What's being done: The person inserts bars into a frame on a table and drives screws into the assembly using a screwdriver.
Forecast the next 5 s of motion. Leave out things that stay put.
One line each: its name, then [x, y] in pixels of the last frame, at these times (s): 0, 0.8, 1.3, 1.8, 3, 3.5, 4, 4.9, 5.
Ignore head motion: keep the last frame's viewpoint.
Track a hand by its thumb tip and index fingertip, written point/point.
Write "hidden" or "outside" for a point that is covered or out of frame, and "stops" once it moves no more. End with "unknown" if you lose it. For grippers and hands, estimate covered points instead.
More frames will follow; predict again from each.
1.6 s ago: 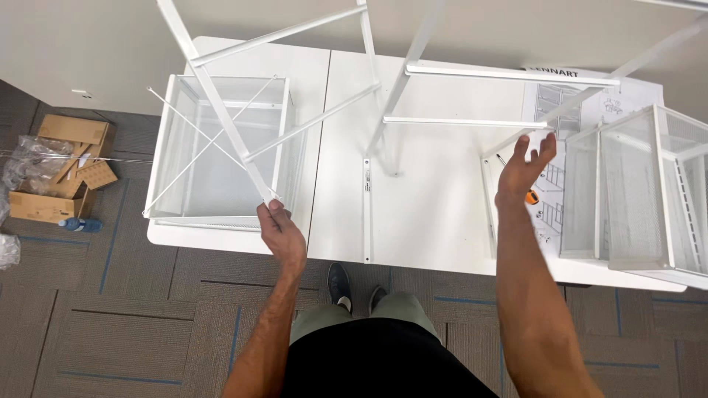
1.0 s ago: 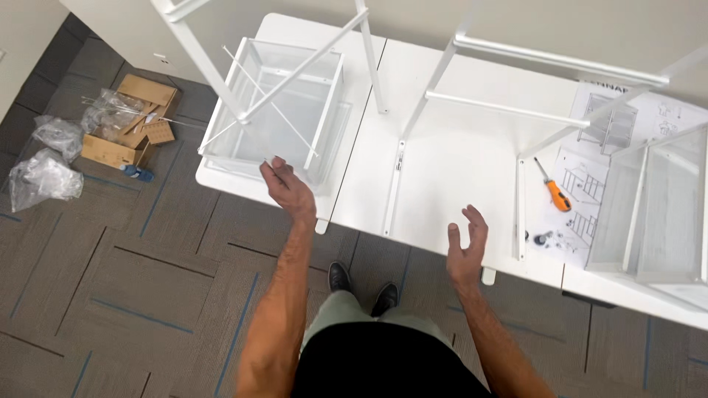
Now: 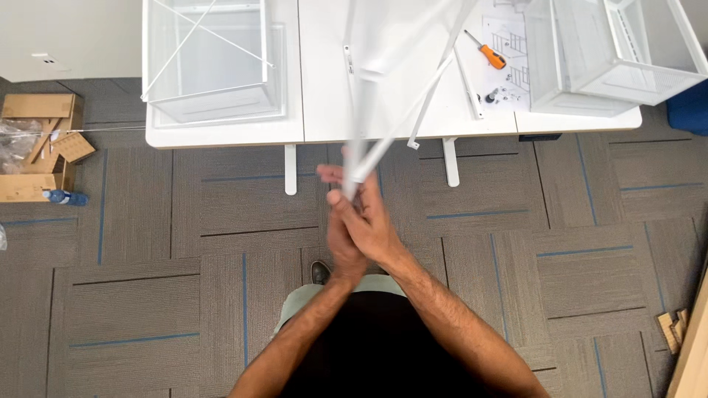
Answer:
white metal side frame: [393, 72] [481, 59] [490, 128] [549, 47] [566, 54] [584, 29] [598, 2] outside outside
white side frame with attached crossbars: [426, 17] [426, 17] [426, 17] [426, 17] outside outside outside outside outside
left hand: [341, 213]/[345, 209] [383, 106]/[386, 97] [393, 138]/[396, 127] [435, 97]/[436, 91] outside outside outside [516, 69]/[525, 62] [504, 72]/[514, 67]
right hand: [338, 193]/[346, 157] [570, 131]/[547, 151] [532, 132]/[524, 127] [605, 66]/[574, 73] [589, 21]/[555, 38] outside/[542, 10] outside outside outside

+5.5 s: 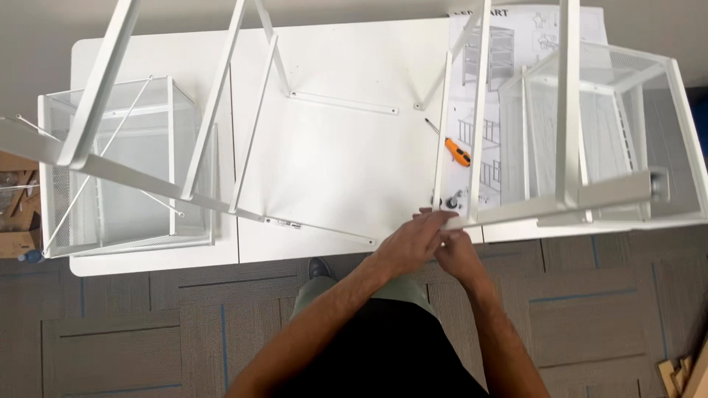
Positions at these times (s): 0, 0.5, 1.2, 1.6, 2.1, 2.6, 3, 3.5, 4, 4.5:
white metal side frame: [480, 111] [493, 111] [476, 113] [464, 111] [447, 107] [444, 107] [447, 110] [437, 108] [441, 110] [427, 138]
left hand: [449, 232]/[457, 216] [369, 223]/[369, 205] [357, 233]/[355, 229] [358, 234]/[356, 229] [358, 233]/[356, 227] [357, 234]/[356, 228] [358, 234]/[355, 229] [357, 233]/[356, 228] [354, 209]/[355, 199] [362, 118]/[367, 108]
right hand: [421, 232]/[414, 225] [420, 229]/[421, 228] [409, 236]/[412, 236] [405, 236]/[407, 237] [401, 235]/[400, 235] [396, 239]/[398, 231] [392, 236]/[391, 231] [391, 236]/[390, 234] [417, 209]/[419, 197] [385, 96]/[406, 66]

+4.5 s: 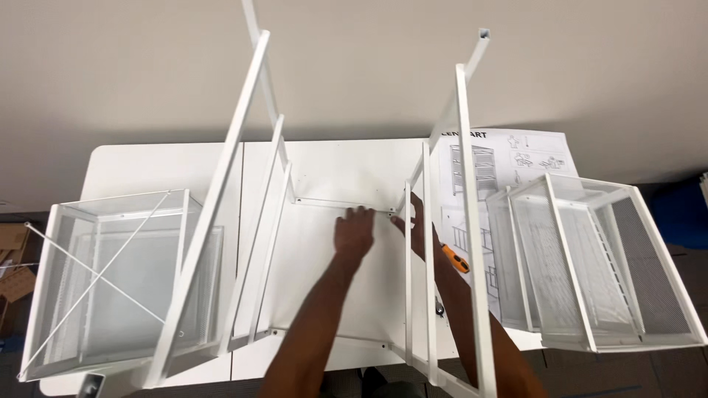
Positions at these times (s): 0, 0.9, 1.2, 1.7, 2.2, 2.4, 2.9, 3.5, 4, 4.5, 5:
white metal side frame: [429, 254] [451, 265] [453, 266] [455, 264] [448, 264] [447, 268] [463, 236] [453, 218] [441, 220] [419, 226] [419, 226]
white side frame with attached crossbars: [253, 232] [253, 232] [253, 232] [255, 230] [249, 245] [249, 245] [272, 218] [273, 202] [257, 218] [230, 233] [230, 233]
left hand: [365, 227]/[370, 216] [357, 223]/[368, 211] [357, 224]/[367, 214] [360, 224]/[370, 216] [364, 226]/[373, 214] [356, 240]/[363, 221] [270, 361]/[261, 355] [281, 349]/[276, 341] [279, 362]/[272, 349] [419, 374]/[419, 366] [440, 332]/[437, 326]
right hand: [389, 214]/[407, 188] [411, 206]/[414, 205] [412, 206]/[415, 205] [409, 207]/[412, 206] [406, 204]/[408, 201] [413, 223]/[415, 214] [402, 362]/[405, 351] [401, 340]/[405, 339] [425, 338]/[435, 317] [475, 298]/[475, 292] [457, 266]/[462, 250]

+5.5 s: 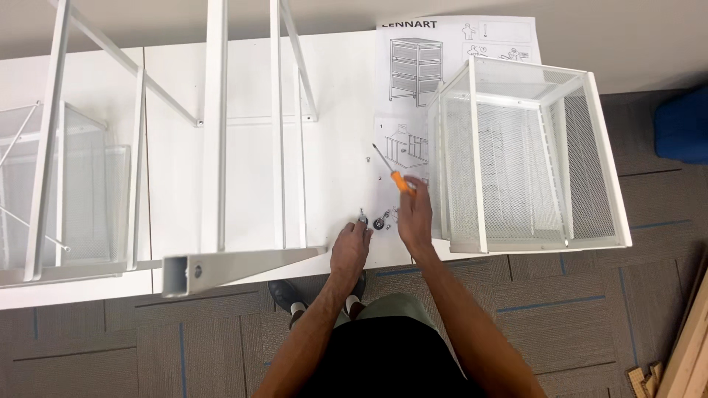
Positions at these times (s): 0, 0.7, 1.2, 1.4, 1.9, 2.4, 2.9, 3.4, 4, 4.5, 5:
white metal side frame: [277, 122] [277, 122] [277, 122] [277, 122] [290, 131] [287, 137] [263, 153] stops
white side frame with attached crossbars: [50, 133] [50, 133] [50, 133] [50, 133] [50, 140] [37, 160] outside stops
orange-handled screwdriver: [396, 177] [397, 260] [396, 275] [397, 274] [372, 282] [370, 289] [343, 300] [365, 282] [320, 279] [316, 269] [311, 261]
small screw: hidden [360, 235] [359, 241] [363, 242] [344, 248] [340, 258] [320, 266] [343, 248] [306, 255] stops
left hand: [370, 231]/[364, 230] [355, 234]/[362, 235] [358, 245]/[369, 247] [352, 268]/[351, 270] [326, 258]/[305, 237] [326, 255]/[308, 240] [312, 264]/[291, 242] [326, 252]/[279, 233] [326, 254]/[287, 231] stops
right hand: [406, 189]/[406, 179] [398, 268]/[401, 258] [401, 281]/[397, 273] [409, 285]/[402, 274] [380, 294]/[386, 282] [380, 301]/[386, 292] [352, 309]/[359, 301] [375, 292]/[380, 288] [326, 284]/[330, 279] [320, 274]/[326, 269] [315, 263]/[331, 261]

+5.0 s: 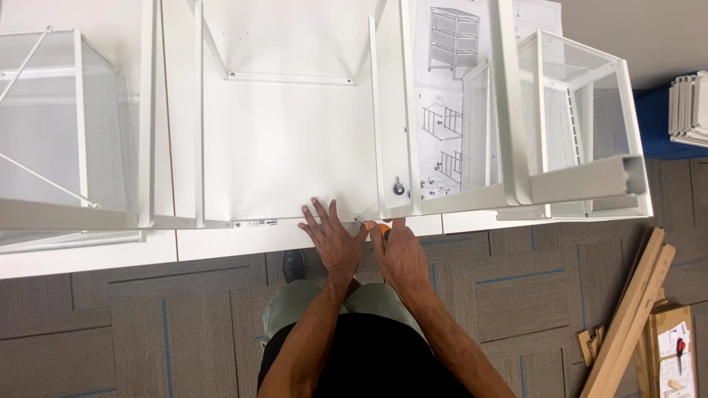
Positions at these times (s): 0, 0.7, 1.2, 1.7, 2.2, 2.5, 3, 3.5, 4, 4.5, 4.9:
orange-handled screwdriver: [373, 227] [375, 229] [377, 231] [373, 229] [374, 230] [376, 231] [378, 232] [376, 236] [377, 233] [379, 235] [383, 237]
small screw: [356, 219] [354, 220] [354, 222] [350, 217] [343, 215] [347, 217] [344, 213] [350, 218] [342, 213] [345, 217] [353, 217]
left hand: [363, 224]/[331, 198] [364, 223]/[332, 199] [363, 222]/[332, 200] [363, 224]/[334, 202] [342, 224]/[331, 201] [345, 215]/[344, 199] [343, 214]/[343, 197] [348, 216]/[352, 204] [345, 216]/[346, 211] [346, 218]/[350, 214] [351, 222]/[357, 211]
right hand: [373, 229]/[385, 228] [376, 232]/[395, 238] [380, 234]/[387, 229] [383, 244]/[385, 228] [386, 247]/[389, 231] [387, 246]/[391, 230] [391, 245]/[393, 228] [387, 248]/[390, 232] [389, 248]/[393, 233] stops

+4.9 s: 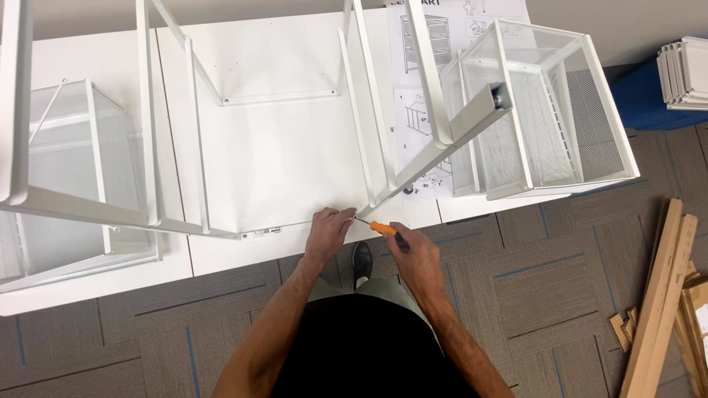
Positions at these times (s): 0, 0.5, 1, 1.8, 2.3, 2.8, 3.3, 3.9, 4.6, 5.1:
orange-handled screwdriver: [378, 227] [377, 226] [369, 221] [363, 221] [368, 225] [371, 224] [369, 220] [374, 223] stops
left hand: [351, 222]/[355, 210] [354, 221]/[358, 211] [353, 223]/[354, 208] [368, 222]/[350, 195] [362, 224]/[353, 198] [361, 223]/[352, 198] [361, 224]/[352, 197] [360, 222]/[351, 196] [355, 222]/[353, 218] [353, 223]/[352, 213]
right hand: [387, 236]/[392, 224] [382, 235]/[385, 221] [371, 230]/[376, 218] [361, 233]/[372, 221] [368, 231]/[381, 219] [374, 235]/[387, 235] [366, 224]/[379, 217] [376, 220]/[399, 236] [372, 234]/[377, 220] [363, 226]/[386, 237]

